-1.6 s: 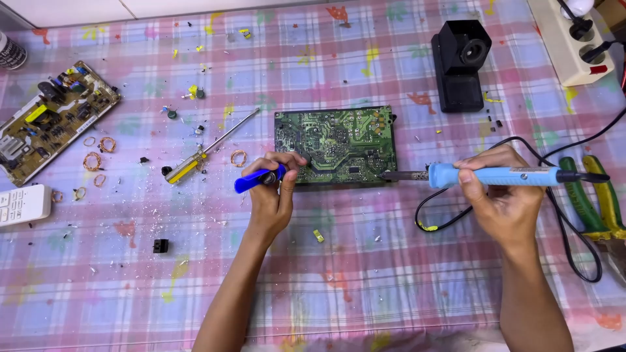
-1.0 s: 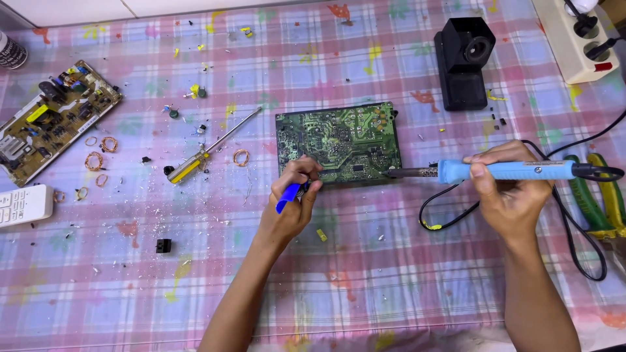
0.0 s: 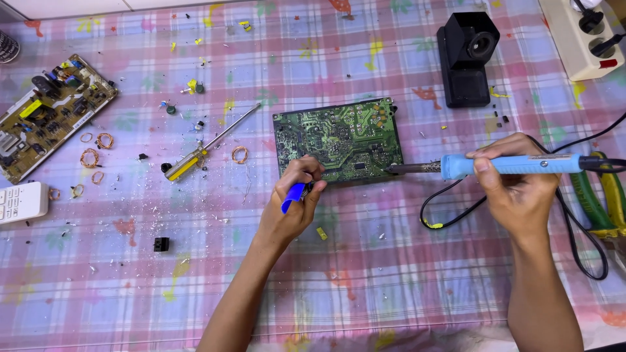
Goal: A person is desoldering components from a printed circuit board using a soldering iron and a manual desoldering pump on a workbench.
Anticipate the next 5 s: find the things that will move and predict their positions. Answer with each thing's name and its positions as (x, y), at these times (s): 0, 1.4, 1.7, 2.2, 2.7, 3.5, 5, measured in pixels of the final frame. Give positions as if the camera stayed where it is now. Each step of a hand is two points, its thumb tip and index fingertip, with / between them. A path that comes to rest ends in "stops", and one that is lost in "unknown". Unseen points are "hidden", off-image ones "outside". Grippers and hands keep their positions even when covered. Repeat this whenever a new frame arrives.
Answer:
light blue soldering iron: (494, 165) (437, 151) (444, 151) (445, 149) (452, 149) (469, 210) (508, 203)
blue and silver desoldering pump: (300, 189) (292, 156) (299, 159) (314, 157) (347, 166) (340, 178) (369, 178)
left hand: (322, 182)/(308, 190) (302, 148)/(291, 128) (254, 153)/(318, 163) (312, 145)/(287, 141) (369, 172)/(357, 134) (353, 184)/(333, 173) (380, 188)/(370, 170)
right hand: (479, 156)/(485, 159) (425, 155)/(427, 152) (425, 150)/(431, 148) (427, 149)/(431, 146) (437, 146)/(441, 141) (458, 213)/(464, 210) (510, 196)/(510, 192)

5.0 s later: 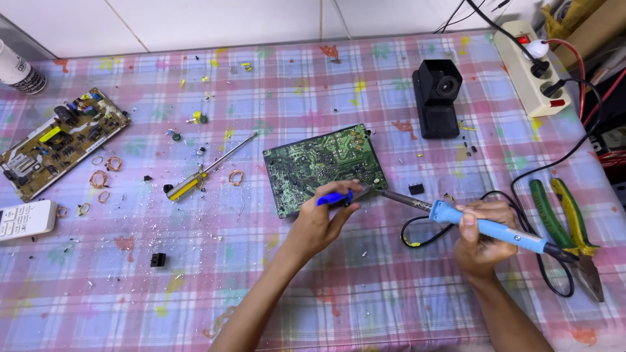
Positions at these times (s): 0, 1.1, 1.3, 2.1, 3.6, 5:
light blue soldering iron: (469, 221) (461, 214) (461, 213) (459, 212) (432, 175) (430, 257)
blue and silver desoldering pump: (346, 198) (310, 199) (309, 199) (309, 199) (306, 194) (300, 189)
left hand: (356, 207)/(347, 191) (322, 205)/(306, 193) (321, 205)/(305, 194) (319, 205)/(304, 194) (317, 199)/(301, 189) (309, 195)/(298, 185)
right hand: (469, 215)/(472, 212) (467, 208)/(469, 208) (466, 206)/(470, 206) (463, 206)/(467, 206) (421, 168)/(428, 169) (423, 257)/(426, 246)

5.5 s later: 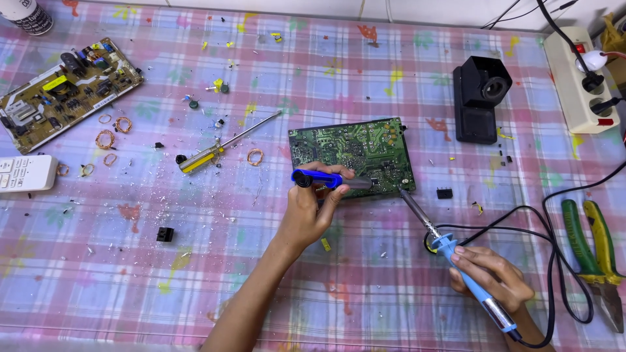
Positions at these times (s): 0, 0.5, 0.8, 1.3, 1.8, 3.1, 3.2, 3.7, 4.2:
light blue soldering iron: (459, 265) (458, 267) (455, 267) (453, 267) (461, 262) (500, 195) (499, 197) (493, 184) (489, 178)
blue and silver desoldering pump: (334, 180) (335, 181) (334, 180) (336, 180) (335, 180) (338, 181) (338, 182) (340, 188) (315, 219)
left hand: (344, 188)/(331, 175) (347, 188)/(332, 175) (345, 187)/(330, 175) (346, 188)/(332, 175) (346, 187)/(331, 176) (349, 189)/(337, 176) (348, 190)/(337, 177) (352, 195)/(336, 180) (289, 190)/(328, 187)
right hand: (451, 263)/(456, 254) (454, 265)/(456, 255) (448, 265)/(452, 257) (444, 264)/(448, 258) (456, 262)/(460, 254) (493, 185)/(492, 185) (487, 191)/(489, 189) (481, 180)/(480, 176) (478, 174)/(475, 173)

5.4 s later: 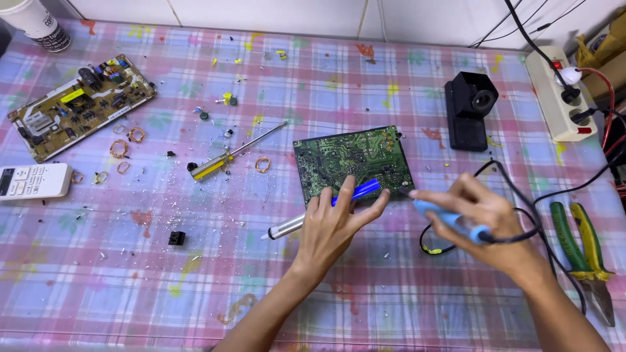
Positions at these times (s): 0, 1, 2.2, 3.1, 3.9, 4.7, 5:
light blue soldering iron: (438, 212) (415, 223) (499, 207) (500, 204) (519, 213) (502, 225) (494, 225)
blue and silver desoldering pump: (323, 209) (307, 204) (333, 194) (318, 179) (308, 173) stops
left hand: (344, 197)/(384, 190) (318, 194)/(360, 178) (348, 199)/(336, 182) (328, 183)/(313, 167) (318, 177)/(304, 159) (313, 179)/(299, 160) (313, 179)/(299, 161)
right hand: (427, 213)/(417, 194) (409, 222)/(380, 205) (502, 200)/(500, 202) (503, 196)/(498, 198) (531, 202)/(526, 211) (514, 213)/(508, 225) (505, 213)/(498, 223)

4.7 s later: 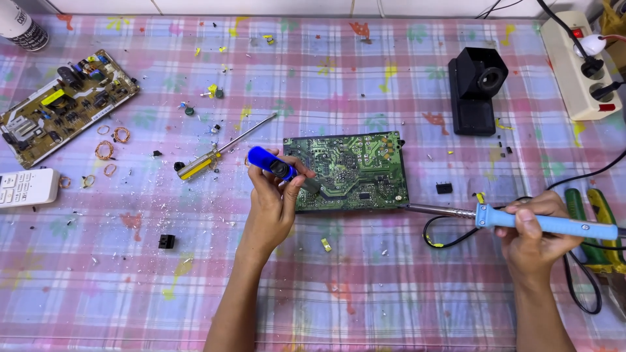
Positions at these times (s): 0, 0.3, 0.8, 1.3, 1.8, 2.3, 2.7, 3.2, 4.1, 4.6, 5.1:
light blue soldering iron: (509, 219) (500, 218) (500, 219) (499, 217) (499, 217) (499, 218) (498, 220) (498, 220) (462, 197) (457, 171) (448, 158)
blue and silver desoldering pump: (287, 172) (286, 173) (290, 173) (289, 173) (288, 171) (287, 171) (288, 172) (288, 171) (281, 169) (278, 167) (270, 165)
green circuit board: (345, 172) (345, 172) (344, 171) (343, 174) (343, 175) (342, 174) (343, 174) (344, 174) (329, 175) (322, 172) (324, 177)
left hand: (297, 178)/(282, 158) (297, 178)/(282, 159) (301, 180)/(288, 165) (302, 180)/(289, 163) (302, 180)/(286, 158) (301, 179)/(287, 159) (300, 178)/(287, 160) (301, 179)/(288, 161) (294, 172)/(283, 157) (291, 174)/(276, 153) (282, 165)/(263, 143)
right hand: (523, 206)/(516, 218) (512, 207)/(504, 216) (510, 207)/(503, 216) (510, 204)/(503, 214) (511, 204)/(504, 215) (510, 206)/(503, 216) (509, 207)/(500, 216) (509, 207)/(502, 216) (448, 188)/(454, 193) (444, 160)/(456, 174) (430, 154)/(441, 165)

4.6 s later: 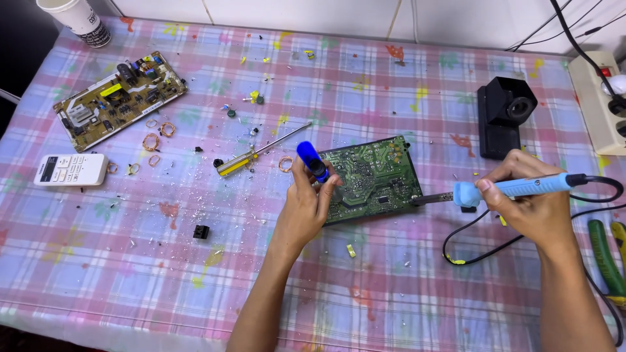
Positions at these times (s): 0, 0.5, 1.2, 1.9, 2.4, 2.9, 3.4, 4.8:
light blue soldering iron: (491, 191) (483, 178) (494, 210) (512, 230) (539, 220) (556, 216) (517, 201) (529, 228)
blue and silver desoldering pump: (320, 172) (314, 169) (344, 187) (373, 193) (389, 198) (432, 173) (346, 148) (360, 199)
green circuit board: (361, 180) (363, 184) (373, 187) (372, 183) (376, 184) (368, 182) (379, 189) (380, 199)
left hand: (332, 179)/(319, 159) (325, 170)/(309, 149) (355, 195)/(337, 181) (377, 200)/(365, 185) (398, 206)/(387, 189) (437, 190)/(433, 163) (357, 152)/(346, 131) (368, 208)/(360, 191)
right hand: (479, 179)/(489, 194) (466, 172)/(475, 184) (476, 207)/(481, 210) (507, 222)/(506, 223) (549, 211)/(548, 218) (562, 205)/(558, 214) (519, 192)/(512, 191) (539, 213)/(533, 227)

